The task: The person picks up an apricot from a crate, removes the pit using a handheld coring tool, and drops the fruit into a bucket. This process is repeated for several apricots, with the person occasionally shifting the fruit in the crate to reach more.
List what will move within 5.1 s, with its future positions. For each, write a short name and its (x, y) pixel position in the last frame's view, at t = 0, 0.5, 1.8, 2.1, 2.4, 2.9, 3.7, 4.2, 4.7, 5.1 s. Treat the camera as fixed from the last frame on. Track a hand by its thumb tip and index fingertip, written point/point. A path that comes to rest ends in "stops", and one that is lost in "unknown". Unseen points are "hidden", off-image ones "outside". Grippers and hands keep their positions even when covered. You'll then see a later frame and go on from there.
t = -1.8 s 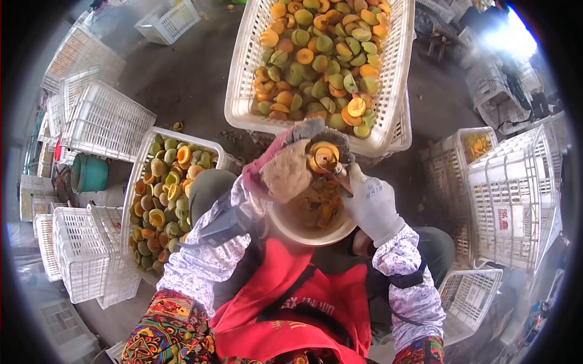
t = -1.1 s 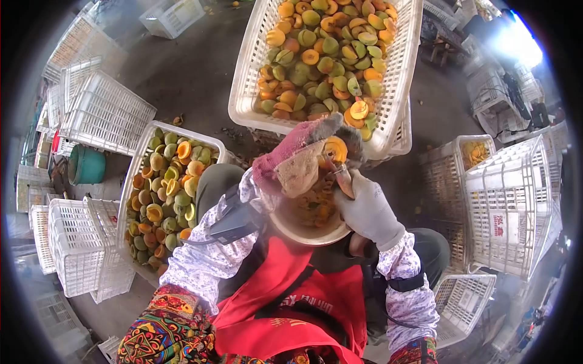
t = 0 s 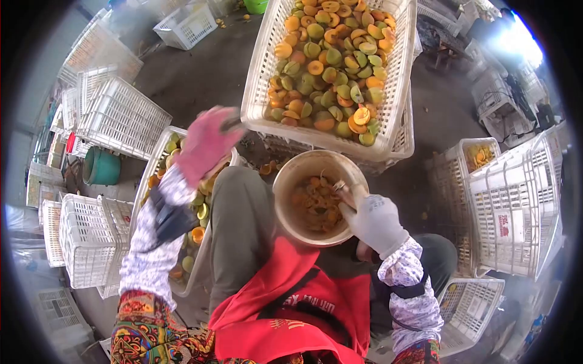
wooden-handled coring tool: (343, 191) (372, 157) (330, 176) (327, 180) (330, 187) (337, 199) (349, 204) (347, 205) (359, 209) (366, 197)
yellow-green apricot half: hidden hidden (320, 154) (320, 159) (324, 167) (319, 180) (348, 180) (339, 173) hidden hidden
left hand: (243, 129)/(236, 112) (312, 104)/(317, 90) (304, 140)/(317, 133) (308, 136)/(319, 129) (313, 144)/(327, 137) (305, 155)/(344, 149) (328, 198)/(341, 187) (331, 153)/(344, 144) (202, 196)/(199, 175) (199, 154)/(196, 136)
right hand: (343, 207)/(355, 200) (370, 172)/(380, 169) (333, 187)/(337, 168) (323, 196)/(321, 193) (329, 208)/(326, 210) (328, 222)/(327, 224) (339, 222)/(344, 226) (340, 221)/(343, 220) (360, 221)/(369, 213) (367, 210)/(378, 204)

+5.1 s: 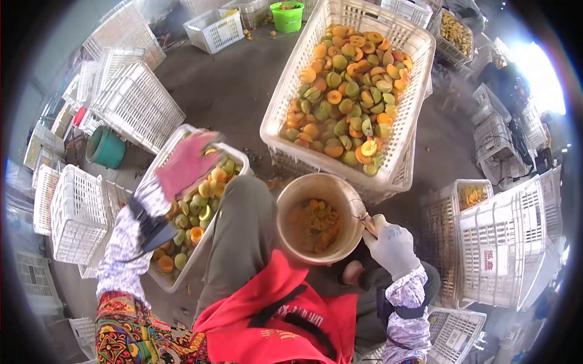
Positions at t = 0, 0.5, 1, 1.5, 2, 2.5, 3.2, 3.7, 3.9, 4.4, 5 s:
wooden-handled coring tool: (365, 220) (373, 193) (380, 182) (364, 180) (358, 186) (354, 191) (351, 200) (350, 197) (351, 202) (347, 207) (352, 225)
orange apricot half: hidden hidden (341, 111) (352, 158) (346, 164) (349, 168) (349, 177) (352, 177) (350, 180) (347, 173) (272, 140)
orange apricot core: hidden hidden hidden hidden hidden hidden hidden hidden hidden (345, 185) (342, 206)
left hand: (221, 156)/(221, 139) (312, 90)/(312, 81) (333, 111)/(345, 100) (357, 173)/(362, 146) (353, 182)/(352, 149) (346, 175)/(352, 148) (355, 176)/(363, 169) (355, 163)/(361, 165) (346, 165)/(367, 162) (344, 174)/(348, 149) (270, 135)/(276, 114)
right hand: (365, 232)/(375, 228) (374, 207)/(379, 195) (373, 189)/(382, 179) (360, 190)/(370, 189) (351, 199)/(360, 189) (349, 206)/(355, 188) (343, 217)/(344, 205) (341, 212)/(339, 216) (341, 219)/(342, 230) (338, 218)/(343, 206) (348, 239)/(359, 230)

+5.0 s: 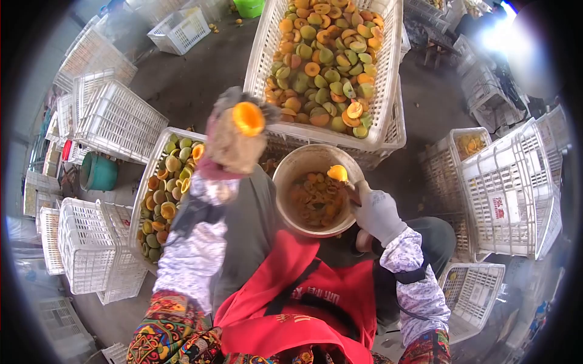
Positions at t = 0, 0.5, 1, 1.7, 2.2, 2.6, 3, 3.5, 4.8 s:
wooden-handled coring tool: (351, 190) (347, 202) (344, 209) (349, 209) (359, 192) (358, 196) (356, 175) (360, 161) (332, 139)
orange apricot half: hidden hidden hidden hidden hidden hidden hidden (351, 34) (313, 115)
orange apricot core: (337, 173) (334, 186) (335, 195) hidden hidden hidden hidden hidden hidden
left hand: (245, 113)/(248, 92) (189, 178)/(184, 161) (331, 188)/(336, 183) (331, 200)/(340, 189) (376, 91)/(373, 85) (339, 106)/(344, 90) (357, 4)/(350, 1) (355, 37)/(350, 32) (299, 103)/(313, 93)
right hand: (350, 205)/(360, 195) (349, 216)/(354, 214) (349, 219)/(355, 212) (358, 209)/(359, 208) (371, 199)/(373, 196) (369, 204)/(373, 201) (367, 181)/(366, 172) (365, 166)/(367, 155) (335, 153)/(340, 137)

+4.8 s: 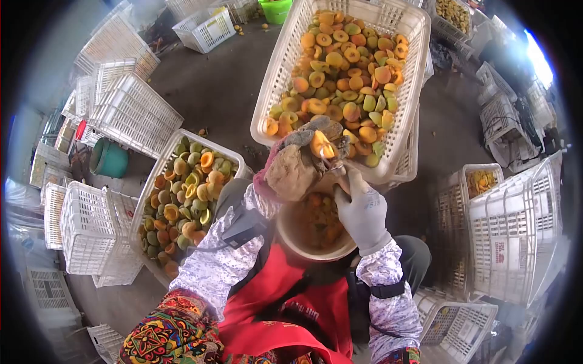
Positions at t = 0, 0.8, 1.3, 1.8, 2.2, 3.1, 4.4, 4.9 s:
wooden-handled coring tool: (338, 171) (332, 178) (324, 186) (319, 209) (340, 226) (352, 191) (335, 194) (334, 194)
orange apricot half: (322, 146) (320, 157) (322, 163) (292, 158) hidden hidden hidden hidden
green apricot half: hidden hidden hidden hidden (310, 141) (313, 153) (325, 174) (323, 171)
left hand: (308, 132)/(324, 122) (309, 139)/(325, 135) (307, 147)/(323, 137) (288, 133)/(297, 135) (203, 178)/(200, 174) (315, 160)/(324, 140) (308, 158)/(320, 159) (310, 149)/(319, 164)
right hand: (339, 186)/(346, 170) (333, 200)/(342, 179) (321, 198)/(327, 189) (319, 227)/(323, 219) (341, 236)/(354, 231) (349, 207)/(358, 200) (330, 212)/(338, 202) (335, 211)/(344, 193)

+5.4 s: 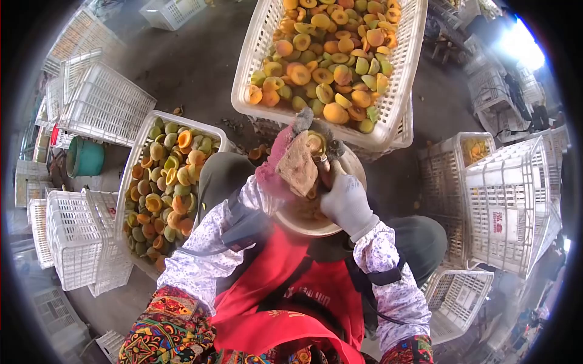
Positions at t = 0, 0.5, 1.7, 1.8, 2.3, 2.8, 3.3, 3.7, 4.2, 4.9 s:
wooden-handled coring tool: (324, 167) (321, 170) (329, 164) (331, 167) (324, 174) (328, 176) (324, 178) (364, 193) (480, 276) hidden
green apricot half: (314, 143) (314, 142) (320, 142) (321, 143) (318, 148) (325, 153) (324, 150) (238, 126) hidden hidden
left hand: (301, 116)/(316, 131) (321, 145)/(324, 118) (313, 120)/(333, 118) (316, 116)/(336, 118) (310, 106)/(328, 131) (327, 113)/(339, 141) (318, 113)/(337, 135) (205, 100)/(228, 103) (145, 203)/(143, 196) unknown
right hand: (322, 183)/(330, 165) (333, 177)/(337, 163) (323, 176)/(337, 165) (324, 177)/(335, 166) (317, 189)/(322, 193) (319, 197)/(320, 201) (316, 202)/(315, 209) (357, 213)/(362, 197) (426, 293)/(437, 257) unknown

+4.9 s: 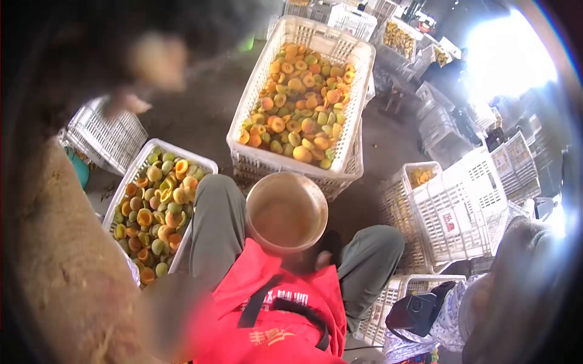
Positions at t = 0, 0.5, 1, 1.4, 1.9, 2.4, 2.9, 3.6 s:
wooden-handled coring tool: hidden hidden hidden (383, 135) (316, 173) (312, 184) (303, 176) (301, 172)
orange apricot half: hidden hidden hidden hidden hidden (281, 127) (290, 156) (287, 158)
left hand: (331, 294)/(378, 156) (398, 242)/(442, 129) unknown

